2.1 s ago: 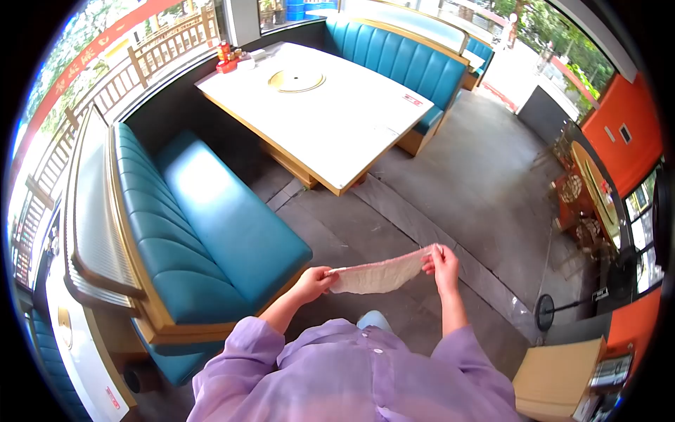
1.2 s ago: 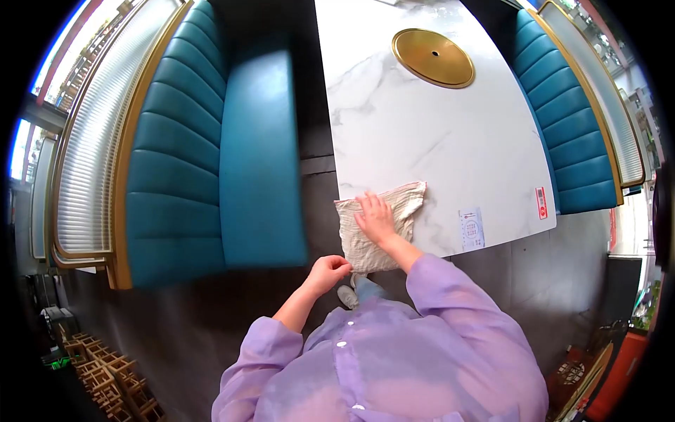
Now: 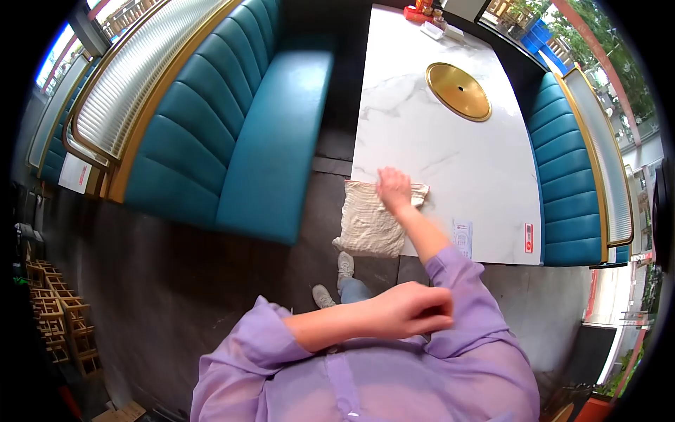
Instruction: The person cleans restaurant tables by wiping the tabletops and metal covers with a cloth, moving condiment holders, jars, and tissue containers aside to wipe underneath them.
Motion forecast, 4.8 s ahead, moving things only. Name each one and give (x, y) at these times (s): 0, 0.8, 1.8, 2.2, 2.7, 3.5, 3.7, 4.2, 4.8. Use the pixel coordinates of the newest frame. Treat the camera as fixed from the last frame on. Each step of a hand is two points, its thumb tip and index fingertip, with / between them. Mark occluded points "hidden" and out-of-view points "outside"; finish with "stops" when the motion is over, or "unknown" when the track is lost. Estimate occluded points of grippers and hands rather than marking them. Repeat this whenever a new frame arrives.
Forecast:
beige cleaning cloth: (374, 219) (374, 94) (394, 217) (480, 234) (421, 178) (450, 130) (444, 141) (396, 70) (473, 138)
left hand: (447, 326)/(441, 319) (331, 235)/(333, 237) (353, 292)/(350, 289) (353, 285)/(351, 283) (352, 224)/(342, 219) (365, 179)/(345, 177) (370, 188)/(343, 169) stops
right hand: (378, 183)/(379, 172) (357, 96)/(358, 93) (365, 244)/(362, 228) (458, 234)/(469, 222) (403, 178)/(406, 162) (445, 137)/(450, 127) (416, 163)/(421, 148) (380, 73)/(383, 64) (472, 137)/(482, 135)

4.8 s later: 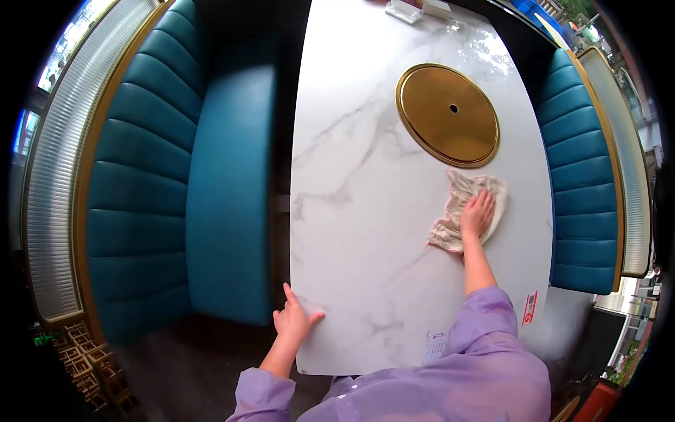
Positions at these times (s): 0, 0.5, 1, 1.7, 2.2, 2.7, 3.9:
beige cleaning cloth: (470, 212) (326, 177) (351, 129) (514, 225) (374, 280) (458, 316) (438, 323)
left hand: (323, 317)/(283, 284) (324, 317)/(283, 285) (323, 318)/(283, 285) (320, 315)/(280, 287) (311, 321)/(280, 291) (294, 368)/(287, 358) (360, 363)/(344, 347)
right hand: (471, 195)/(486, 187) (290, 204)/(291, 177) (335, 116)/(349, 98) (504, 214)/(517, 211) (368, 295)/(372, 273) (418, 315)/(434, 300) (419, 327)/(429, 307)

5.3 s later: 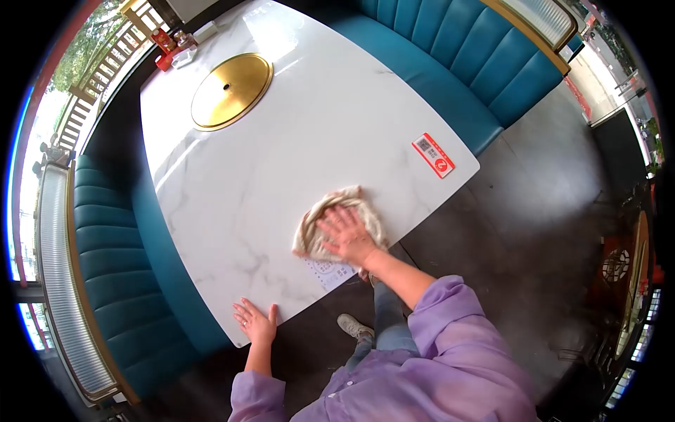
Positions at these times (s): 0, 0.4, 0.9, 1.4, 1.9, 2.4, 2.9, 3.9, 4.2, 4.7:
beige cleaning cloth: (337, 225) (444, 143) (333, 260) (235, 319) (191, 252) (182, 235) (161, 139) (165, 100) (163, 79) (148, 82)
right hand: (324, 243)/(320, 220) (441, 142)/(451, 131) (323, 276)/(329, 258) (232, 327)/(226, 308) (180, 255)/(179, 241) (206, 231)/(204, 217) (163, 165)/(165, 155) (160, 108)/(162, 103) (159, 86)/(160, 83) (141, 90)/(141, 87)

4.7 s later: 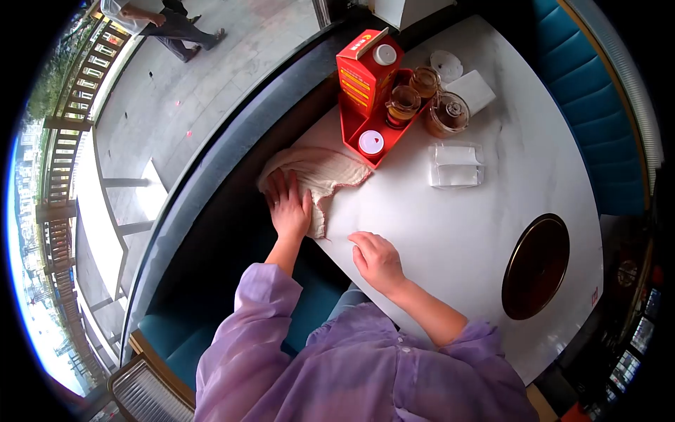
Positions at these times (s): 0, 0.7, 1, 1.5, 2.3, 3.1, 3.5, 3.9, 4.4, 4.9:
beige cleaning cloth: (310, 181) (333, 226) (410, 245) (392, 217) (305, 215) (385, 106) (406, 206) (421, 231) stops
red condiment holder with carton and cruets: (380, 105) (380, 105) (380, 103) (318, 179) (232, 252) (299, 187) (342, 145) (343, 134) (375, 111) (398, 83)
round glass jar with lid: (447, 115) (447, 115) (447, 115) (447, 115) (447, 115) (447, 115) (447, 115) (447, 115) (450, 158) (400, 188)
left hand: (307, 193)/(291, 172) (310, 170)/(311, 161) (349, 129)/(347, 130) (289, 211)/(289, 204) (228, 287)/(230, 282) (271, 226)/(272, 224) (300, 179)/(303, 176) (308, 167)/(311, 164) (336, 139)/(338, 140) (361, 103)/(361, 102)
right hand: (357, 248)/(354, 239) (308, 236)/(299, 220) (409, 243)/(420, 224) (374, 203)/(385, 179) (274, 220)/(267, 201) (380, 74)/(398, 63) (407, 200)/(411, 181) (456, 149)/(496, 115) (443, 174)/(458, 128) (391, 209)/(395, 164)

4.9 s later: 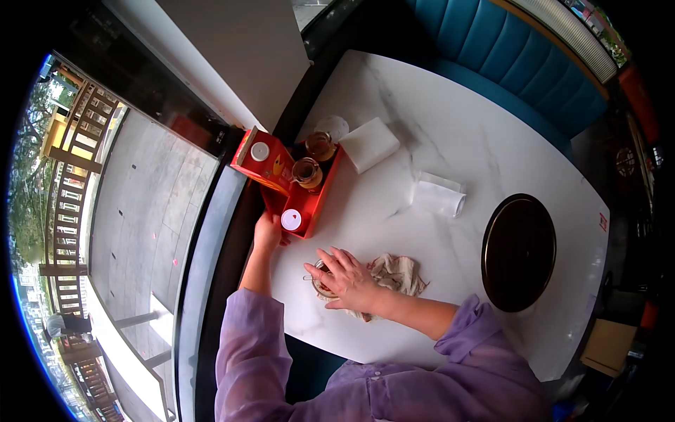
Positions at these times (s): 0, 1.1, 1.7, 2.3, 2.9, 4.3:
beige cleaning cloth: (392, 277) (392, 277) (392, 277) (320, 294) (398, 266) (447, 222)
round glass jar with lid: (327, 279) (285, 270) (261, 246) stops
white tissue box: (369, 145) (363, 167) (315, 291) (241, 326) (267, 301) (272, 300)
clear plastic tissue pack: (438, 195) (438, 195) (438, 195) (438, 195) (438, 195) (415, 170)
left hand: (275, 213)/(277, 209) (303, 283)/(265, 263) (282, 300)/(281, 284) (229, 339)/(226, 328) (256, 310)/(249, 308) (409, 186)/(402, 170)
right hand: (328, 299)/(309, 266) (367, 174)/(382, 134) (338, 304)/(307, 269) (289, 315)/(277, 304) (371, 276)/(380, 252) (447, 222)/(442, 206)

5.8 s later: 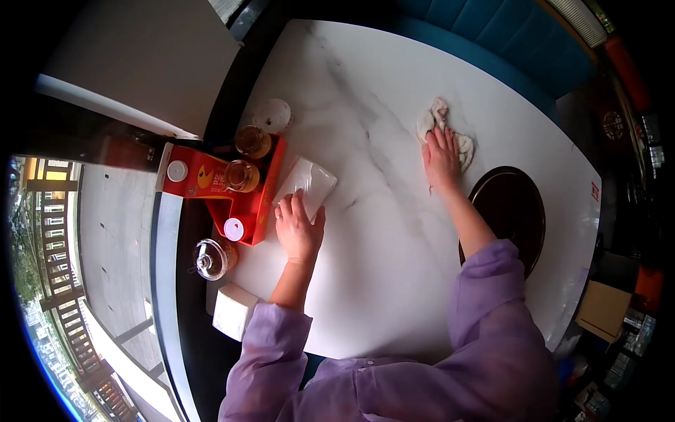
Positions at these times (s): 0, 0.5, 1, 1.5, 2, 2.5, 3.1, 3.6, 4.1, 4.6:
beige cleaning cloth: (445, 142) (429, 225) (369, 312) (433, 208) (420, 144) (409, 137) (401, 122) (399, 133) (277, 102) (293, 59)
white tissue box: (235, 311) (235, 311) (255, 312) (290, 253) (295, 243) stops
round white ashtray: (272, 115) (272, 115) (272, 115) (272, 115) (272, 115) (272, 115) (323, 129) (372, 188) stops
left hand: (318, 209)/(301, 190) (279, 304)/(257, 289) (269, 332)/(229, 309) (301, 274)/(261, 251) (306, 262)/(268, 235) (308, 266)/(277, 239) (306, 264)/(277, 238) (306, 262)/(278, 238) (307, 264)/(277, 240) (309, 268)/(276, 242)
right hand: (426, 146)/(428, 132) (420, 224)/(417, 207) (365, 320)/(353, 311) (406, 203)/(408, 185) (350, 142)/(355, 129) (383, 130)/(382, 106) (339, 139)/(305, 112) (396, 121)/(390, 104) (268, 89)/(253, 85) (286, 51)/(278, 42)

